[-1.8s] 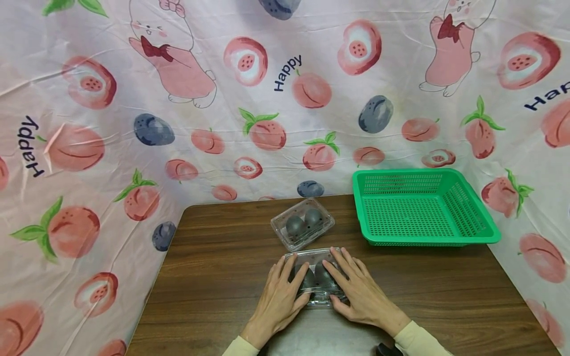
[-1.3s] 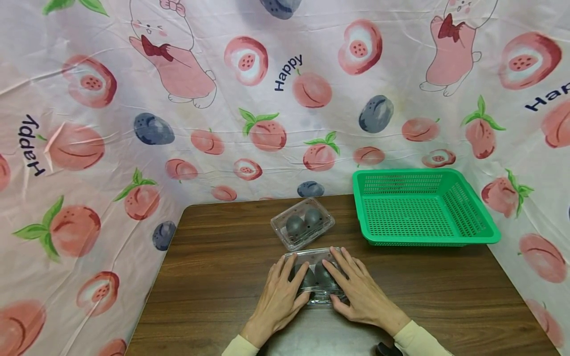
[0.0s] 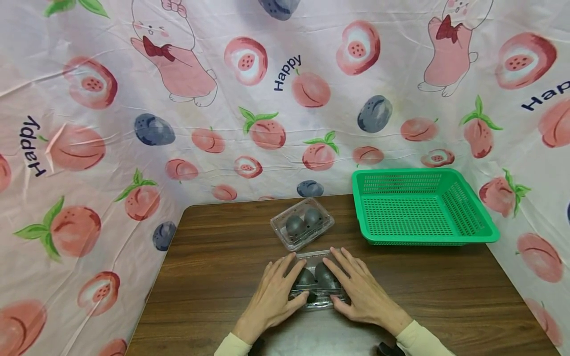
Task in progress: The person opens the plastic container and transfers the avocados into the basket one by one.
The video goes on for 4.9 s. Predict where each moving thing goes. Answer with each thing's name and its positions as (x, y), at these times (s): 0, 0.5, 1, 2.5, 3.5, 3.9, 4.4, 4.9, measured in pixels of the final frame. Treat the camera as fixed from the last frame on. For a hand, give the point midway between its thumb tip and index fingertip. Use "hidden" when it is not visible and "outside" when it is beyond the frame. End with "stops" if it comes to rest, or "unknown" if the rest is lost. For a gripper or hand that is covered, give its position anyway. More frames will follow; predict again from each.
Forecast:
left hand: (296, 274) (297, 275) (297, 274) (288, 255) (288, 238) (288, 233) (288, 226) (285, 222)
right hand: (316, 277) (317, 275) (317, 271) (338, 265) (328, 280) stops

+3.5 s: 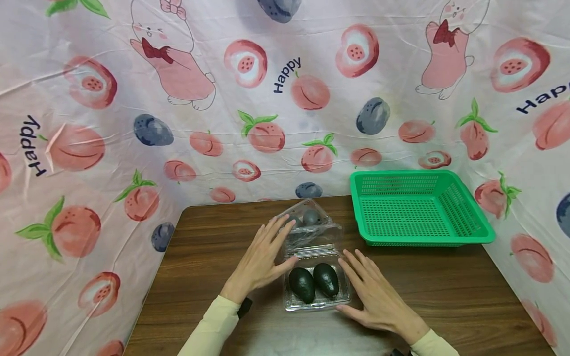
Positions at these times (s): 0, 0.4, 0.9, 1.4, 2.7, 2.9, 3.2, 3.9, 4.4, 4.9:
left hand: (287, 239) (287, 234) (286, 227) (284, 223) (283, 217) (283, 217) (284, 216) (284, 216) (284, 216) (281, 221)

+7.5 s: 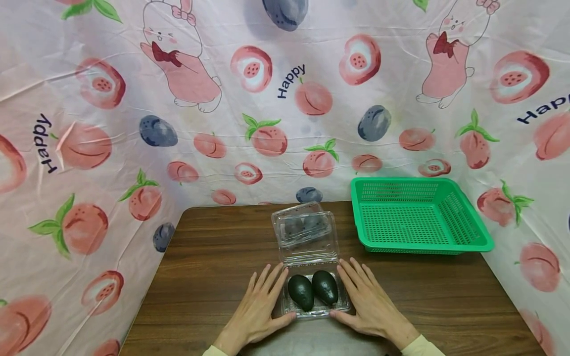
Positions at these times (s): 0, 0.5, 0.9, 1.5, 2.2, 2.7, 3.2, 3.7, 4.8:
right hand: (324, 287) (323, 286) (322, 285) (316, 284) (308, 286) (307, 284) (306, 284) (303, 287) (303, 288)

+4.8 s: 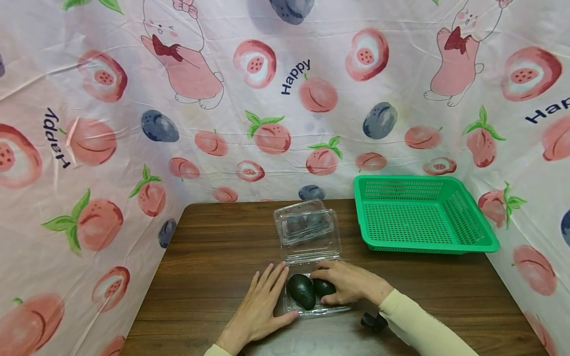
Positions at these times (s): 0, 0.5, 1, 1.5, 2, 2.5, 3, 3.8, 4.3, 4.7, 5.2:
dark green avocado: (324, 288) (325, 287) (325, 281) (323, 275) (330, 261) (341, 242) (354, 228) (375, 208) (386, 202) (395, 199) (401, 198)
right hand: (305, 288) (305, 287) (304, 281) (304, 275) (310, 261) (323, 244) (337, 229) (358, 207) (367, 199) (376, 196) (382, 196)

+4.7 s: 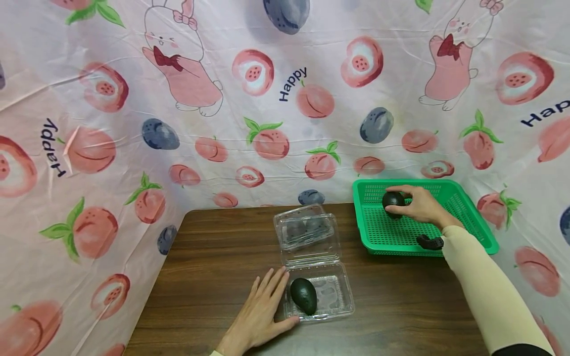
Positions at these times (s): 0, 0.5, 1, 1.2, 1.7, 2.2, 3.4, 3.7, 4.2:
dark green avocado: (394, 203) (400, 202) (405, 205) (409, 206) stops
right hand: (375, 200) (381, 200) (386, 203) (390, 205) (394, 210) (395, 212) (390, 206) (391, 203) (393, 198)

